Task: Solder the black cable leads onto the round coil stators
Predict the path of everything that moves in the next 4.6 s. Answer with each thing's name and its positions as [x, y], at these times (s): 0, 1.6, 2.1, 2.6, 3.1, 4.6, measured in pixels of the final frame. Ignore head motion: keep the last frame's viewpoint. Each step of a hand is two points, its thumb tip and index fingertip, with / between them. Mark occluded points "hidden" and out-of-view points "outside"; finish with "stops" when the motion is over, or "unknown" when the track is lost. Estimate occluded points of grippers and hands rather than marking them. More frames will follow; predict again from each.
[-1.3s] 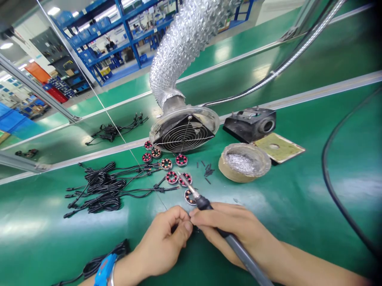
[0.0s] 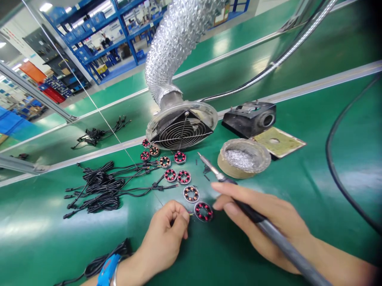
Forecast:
soldering iron: [263, 224] [226, 222] [225, 226] [225, 235] [226, 239] [269, 246]
round stator with red coils: [204, 211] [201, 215] [197, 217] [196, 230] hidden [206, 226]
bundled black cable: [109, 259] [98, 268] [101, 262] [101, 263] [101, 260] [106, 256]
thin solder wire: [109, 126] [102, 103] [108, 112] [110, 108] [116, 107] [115, 115]
left hand: [189, 211]/[185, 223] [184, 215]/[180, 225] [181, 211]/[177, 223] [188, 220]/[184, 233] [192, 235]/[185, 242] [184, 216]/[183, 225]
right hand: [228, 205]/[212, 192] [204, 222]/[198, 212] [204, 223]/[197, 216] [210, 222]/[192, 225] [201, 229]/[190, 233] [236, 233]/[224, 235]

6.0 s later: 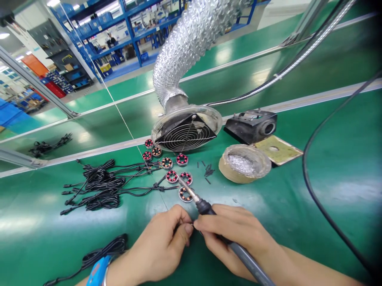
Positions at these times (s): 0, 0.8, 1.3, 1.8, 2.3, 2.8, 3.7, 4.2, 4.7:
soldering iron: [230, 242] [226, 230] [263, 243] [287, 255] [290, 265] [284, 254] [232, 249] [230, 248] [226, 232]
round stator with red coils: hidden [209, 223] [205, 221] [206, 220] [206, 220] [205, 220] [199, 220] stops
thin solder wire: [119, 113] [115, 119] stops
left hand: [191, 223]/[189, 234] [194, 216]/[185, 229] [191, 215]/[186, 227] [191, 215]/[187, 226] [193, 217]/[188, 228] [193, 214]/[187, 226] [191, 222]/[189, 236] [199, 218]/[190, 234] [192, 212]/[186, 230]
right hand: [208, 224]/[194, 229] [206, 220]/[194, 217] [231, 227]/[210, 210] [250, 236]/[235, 238] [256, 248]/[239, 246] [250, 241]/[231, 226] [212, 230]/[198, 236] [211, 226]/[198, 235] [206, 220]/[194, 221]

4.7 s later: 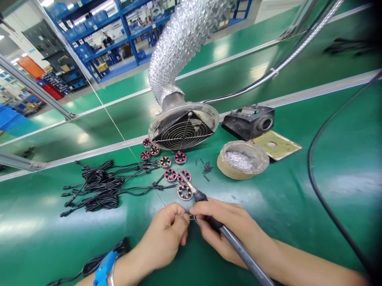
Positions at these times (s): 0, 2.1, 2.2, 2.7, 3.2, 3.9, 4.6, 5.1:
soldering iron: [224, 230] [258, 232] [228, 231] [222, 226] [218, 231] [227, 229] [212, 225] [217, 230]
round stator with red coils: [199, 218] [203, 217] [200, 216] [197, 219] [209, 236] [230, 268] stops
round stator with copper coils: [185, 192] [185, 192] [185, 192] [185, 192] [185, 192] [185, 192] [192, 218] [196, 219]
bundled black cable: [106, 257] [104, 260] [105, 262] [99, 261] [98, 263] [99, 270] stops
thin solder wire: [112, 119] [111, 118] [109, 118] [111, 111] [123, 106] [114, 110] [139, 84] [117, 114]
left hand: [191, 210]/[185, 228] [191, 213]/[184, 228] [188, 209]/[184, 225] [192, 220]/[189, 230] [189, 221]/[189, 237] [169, 199]/[174, 193] [188, 232]/[195, 226] [185, 215]/[176, 225]
right hand: [205, 218]/[193, 219] [227, 215]/[223, 219] [209, 219]/[204, 225] [204, 216]/[199, 222] [200, 221]/[189, 222] [210, 222]/[201, 217] [200, 220]/[188, 213] [200, 219]/[193, 212]

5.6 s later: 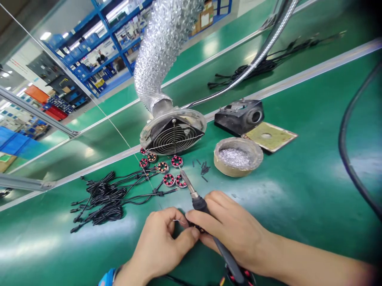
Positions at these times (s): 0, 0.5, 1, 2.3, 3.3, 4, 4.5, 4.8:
soldering iron: [217, 238] [217, 232] [217, 231] [227, 234] [221, 234] [220, 220] stops
round stator with copper coils: [198, 227] [200, 223] [199, 223] [204, 237] [202, 228] [204, 217] stops
bundled black cable: [107, 216] [107, 216] [107, 216] [107, 216] [107, 216] [107, 216] [97, 206] [77, 234]
thin solder wire: [112, 123] [103, 130] [102, 129] [127, 82] [105, 123] [131, 117] [102, 121] [121, 138]
left hand: [191, 228]/[184, 235] [191, 225]/[183, 233] [198, 241]/[187, 245] [184, 238]/[190, 247] [181, 217]/[177, 230] [158, 202]/[162, 196] [69, 194]/[80, 190] [48, 241]/[50, 235]
right hand: [200, 219]/[190, 219] [204, 220]/[194, 217] [202, 223]/[193, 216] [212, 238]/[197, 226] [206, 231]/[194, 224] [207, 222]/[196, 209] [203, 223]/[194, 209] [205, 222]/[193, 206]

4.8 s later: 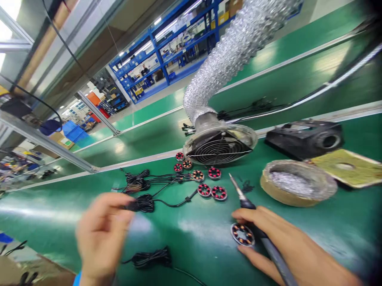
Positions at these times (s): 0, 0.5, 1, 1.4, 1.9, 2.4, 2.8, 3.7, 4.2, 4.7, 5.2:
soldering iron: [264, 238] [283, 246] [268, 238] [266, 236] [260, 232] [252, 246] [248, 246] [269, 238] [313, 232] stops
bundled black cable: [122, 208] [150, 222] [148, 221] [153, 227] stops
thin solder wire: [171, 140] [190, 164] [154, 86] [157, 117] [161, 117] [158, 119] [158, 119] [151, 127] [152, 133] stops
left hand: [125, 200]/[123, 197] [220, 243]/[216, 237] [218, 222]/[220, 243] [225, 225]/[219, 244] [219, 226]/[221, 239] [219, 227]/[216, 241] [224, 234]/[228, 244] [221, 219]/[214, 229] stops
right hand: [245, 238]/[233, 217] [250, 236]/[241, 224] [237, 229]/[232, 216] [235, 226]/[229, 214] [233, 229]/[229, 213] [233, 237]/[221, 233] [233, 231]/[217, 226] [244, 221]/[226, 209] [266, 221]/[260, 222] [263, 219]/[260, 223] [268, 224]/[259, 223]

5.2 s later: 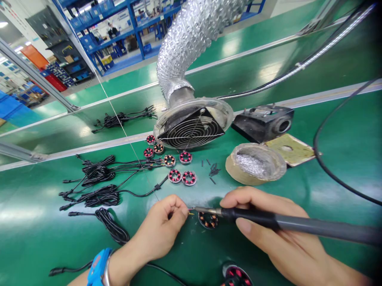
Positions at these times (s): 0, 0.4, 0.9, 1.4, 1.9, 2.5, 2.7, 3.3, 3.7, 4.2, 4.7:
soldering iron: [278, 222] [279, 245] [287, 261] [276, 241] [224, 234] [225, 232] [235, 228] [231, 227] [293, 241] [292, 241] [302, 252]
round stator with copper coils: [208, 218] [208, 218] [208, 218] [208, 218] [203, 218] [198, 217] [207, 220] [206, 213] stops
thin solder wire: [113, 110] [115, 111] [115, 110] [114, 110] [114, 98] [108, 100] [111, 101] [109, 104] [111, 107] [113, 110] [114, 110]
left hand: [190, 207]/[184, 219] [188, 207]/[184, 219] [188, 209]/[184, 219] [188, 208]/[184, 220] [189, 219]/[186, 228] [194, 216]/[186, 226] [191, 218]/[187, 225] [193, 208]/[185, 221] [195, 210]/[185, 223] stops
right hand: [235, 213]/[228, 214] [238, 227]/[225, 226] [247, 236]/[229, 230] [234, 218]/[218, 203] [199, 215]/[188, 217] [205, 216]/[188, 215] [210, 216]/[197, 212] [208, 212]/[195, 206] [246, 229]/[225, 218] [252, 230]/[241, 235] [254, 228]/[243, 239]

